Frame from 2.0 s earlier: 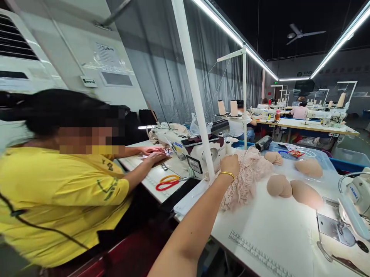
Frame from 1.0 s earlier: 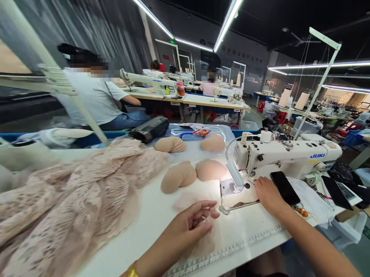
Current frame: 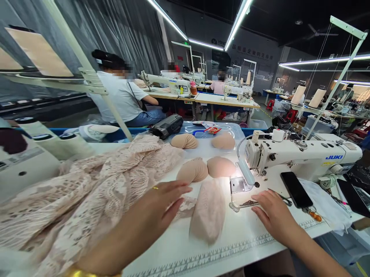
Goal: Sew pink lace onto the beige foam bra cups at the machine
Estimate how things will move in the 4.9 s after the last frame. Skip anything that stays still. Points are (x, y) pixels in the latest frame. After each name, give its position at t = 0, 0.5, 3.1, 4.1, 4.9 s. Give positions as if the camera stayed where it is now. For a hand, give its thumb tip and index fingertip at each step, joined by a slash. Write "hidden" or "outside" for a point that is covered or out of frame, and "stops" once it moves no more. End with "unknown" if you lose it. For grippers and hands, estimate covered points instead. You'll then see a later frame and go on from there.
pink lace piece with mesh lining: (208, 209) (221, 213) (224, 222) (238, 213) (227, 185)
beige foam bra cup: hidden hidden hidden (223, 210) (226, 191)
left hand: (188, 203)/(197, 195) (200, 207)/(200, 191) unknown
right hand: (255, 207)/(251, 200) (245, 209)/(238, 217) (245, 187)/(237, 198) (241, 194)/(236, 200) (248, 195)/(244, 202)

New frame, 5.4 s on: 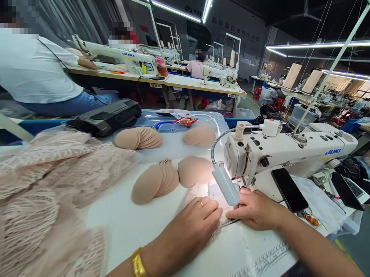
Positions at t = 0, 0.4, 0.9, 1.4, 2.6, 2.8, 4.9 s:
pink lace piece with mesh lining: (205, 199) (204, 198) (206, 193) (208, 194) (196, 245) (197, 256) (228, 239)
beige foam bra cup: (207, 205) (207, 204) (209, 198) (211, 196) (201, 249) (200, 259) (233, 227)
left hand: (213, 220)/(218, 223) (213, 218)/(222, 215) (218, 211)/(220, 219) (220, 200)/(223, 207) (184, 248)/(185, 236) (176, 237)/(177, 229) (220, 245)/(207, 251)
right hand: (240, 213)/(231, 220) (242, 212)/(232, 219) (243, 207)/(236, 213) (243, 201)/(239, 205) (210, 276)/(219, 230) outside/(228, 240) unknown

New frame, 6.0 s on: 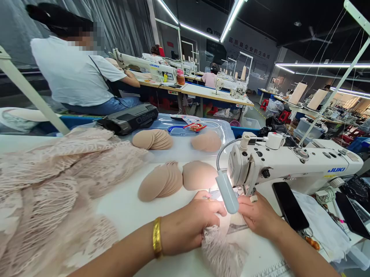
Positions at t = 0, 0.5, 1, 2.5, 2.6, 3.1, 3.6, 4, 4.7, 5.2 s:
pink lace piece with mesh lining: (224, 242) (225, 232) (227, 227) (225, 216) (226, 218) (227, 215) (228, 215) (227, 213) (222, 202) (217, 195)
beige foam bra cup: (225, 225) (224, 226) (226, 223) (225, 217) (225, 219) (227, 217) (228, 217) (228, 215) (222, 204) (217, 195)
left hand: (213, 232)/(204, 241) (204, 220)/(206, 228) (213, 212)/(211, 226) (212, 234)/(218, 224) (214, 228)/(221, 222) (217, 210)/(225, 217) (219, 208)/(225, 216) (221, 208)/(223, 216) (220, 216)/(224, 224) (222, 216)/(219, 228)
right hand: (245, 210)/(235, 216) (239, 225)/(231, 233) (245, 221)/(242, 229) unknown

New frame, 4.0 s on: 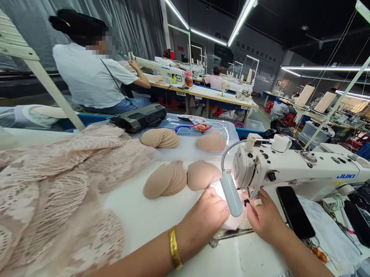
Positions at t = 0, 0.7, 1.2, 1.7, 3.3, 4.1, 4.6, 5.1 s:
pink lace piece with mesh lining: (230, 215) (226, 204) (220, 196) (222, 181) (221, 183) (221, 183) (221, 183) hidden
beige foam bra cup: (231, 218) (226, 205) (220, 196) (222, 181) (221, 183) (221, 183) (221, 183) hidden
pink lace piece with mesh lining: (104, 239) (104, 239) (104, 239) (104, 239) (189, 275) outside outside (183, 251)
left hand: (224, 210)/(226, 218) (222, 218)/(227, 227) (225, 218)/(221, 231) (221, 199)/(218, 209) unknown
right hand: (251, 205)/(242, 201) (249, 218)/(240, 219) (247, 221)/(243, 227) (246, 214)/(242, 220) (224, 232)/(220, 226) (205, 251)/(207, 225) (210, 225)/(210, 237) (213, 212)/(215, 229)

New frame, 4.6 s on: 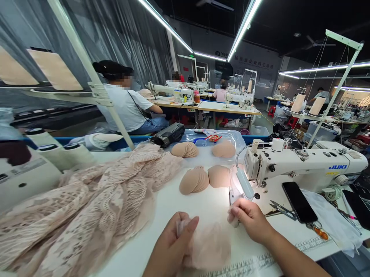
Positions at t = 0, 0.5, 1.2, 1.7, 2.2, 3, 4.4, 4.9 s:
pink lace piece with mesh lining: (209, 240) (216, 219) (228, 226) (228, 205) (229, 190) (226, 188) (224, 193) (224, 193)
beige foam bra cup: hidden (219, 175) (216, 231) (220, 211) (223, 198) (220, 201) (211, 209) (211, 209)
left hand: (198, 214)/(189, 232) (218, 176)/(222, 177) (218, 214)/(209, 217) unknown
right hand: (231, 207)/(231, 217) (231, 198)/(234, 213) (227, 220)/(230, 216) unknown

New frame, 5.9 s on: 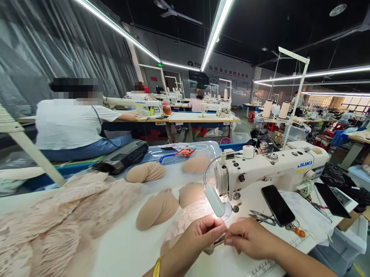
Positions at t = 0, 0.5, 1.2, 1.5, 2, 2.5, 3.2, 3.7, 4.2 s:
metal thread snips: (263, 218) (261, 213) (257, 207) (237, 232) (246, 217) (254, 205) (254, 205) (254, 205) hidden
pink lace piece with mesh lining: (188, 222) (195, 209) (189, 221) (188, 221) (176, 217) stops
beige foam bra cup: (172, 246) (174, 246) (176, 247) (175, 246) (166, 239) stops
left hand: (228, 224)/(219, 235) (208, 205)/(201, 220) (224, 229)/(221, 243) (223, 227)/(220, 241) (215, 214)/(208, 222) (218, 210)/(214, 220) (216, 211)/(214, 219) (217, 210)/(217, 220) (204, 209)/(207, 221)
right hand: (228, 241)/(231, 248) (236, 216)/(244, 221) (265, 210)/(262, 212) (239, 235)/(244, 233) (250, 209)/(249, 202) unknown

